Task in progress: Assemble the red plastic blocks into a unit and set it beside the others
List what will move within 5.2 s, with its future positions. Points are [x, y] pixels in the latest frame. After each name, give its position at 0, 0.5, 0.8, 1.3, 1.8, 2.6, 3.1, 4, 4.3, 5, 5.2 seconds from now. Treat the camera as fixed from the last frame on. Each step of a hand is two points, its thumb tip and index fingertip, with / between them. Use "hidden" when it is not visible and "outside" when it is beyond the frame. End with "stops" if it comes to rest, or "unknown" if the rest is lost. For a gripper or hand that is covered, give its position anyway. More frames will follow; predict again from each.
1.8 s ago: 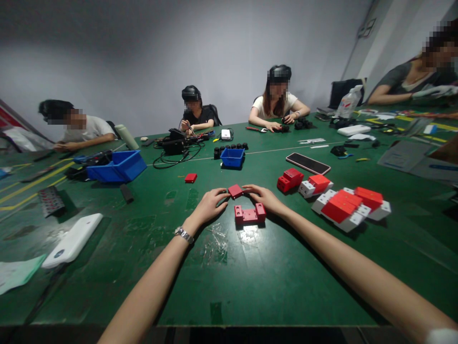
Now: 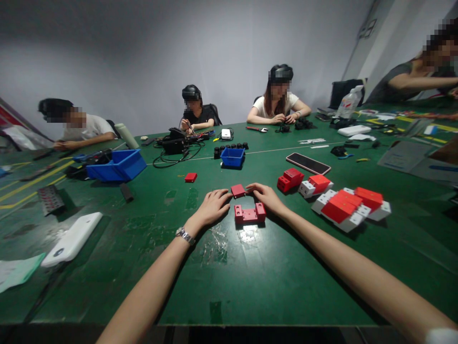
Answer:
left hand: [229, 205]/[234, 196] [228, 201]/[232, 195] [229, 197]/[231, 191] [227, 190]/[231, 188] [232, 193]/[233, 189] [236, 197]/[235, 190] [237, 197]/[236, 191] [237, 195]/[237, 191] stops

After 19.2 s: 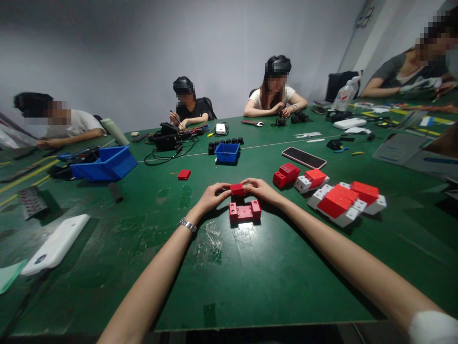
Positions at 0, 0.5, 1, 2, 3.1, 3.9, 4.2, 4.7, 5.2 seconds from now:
right hand: [243, 187]/[240, 186] [243, 188]/[240, 186] [244, 188]/[240, 186] [244, 187]/[240, 184] [245, 189]/[242, 183] [244, 186]/[242, 179] stops

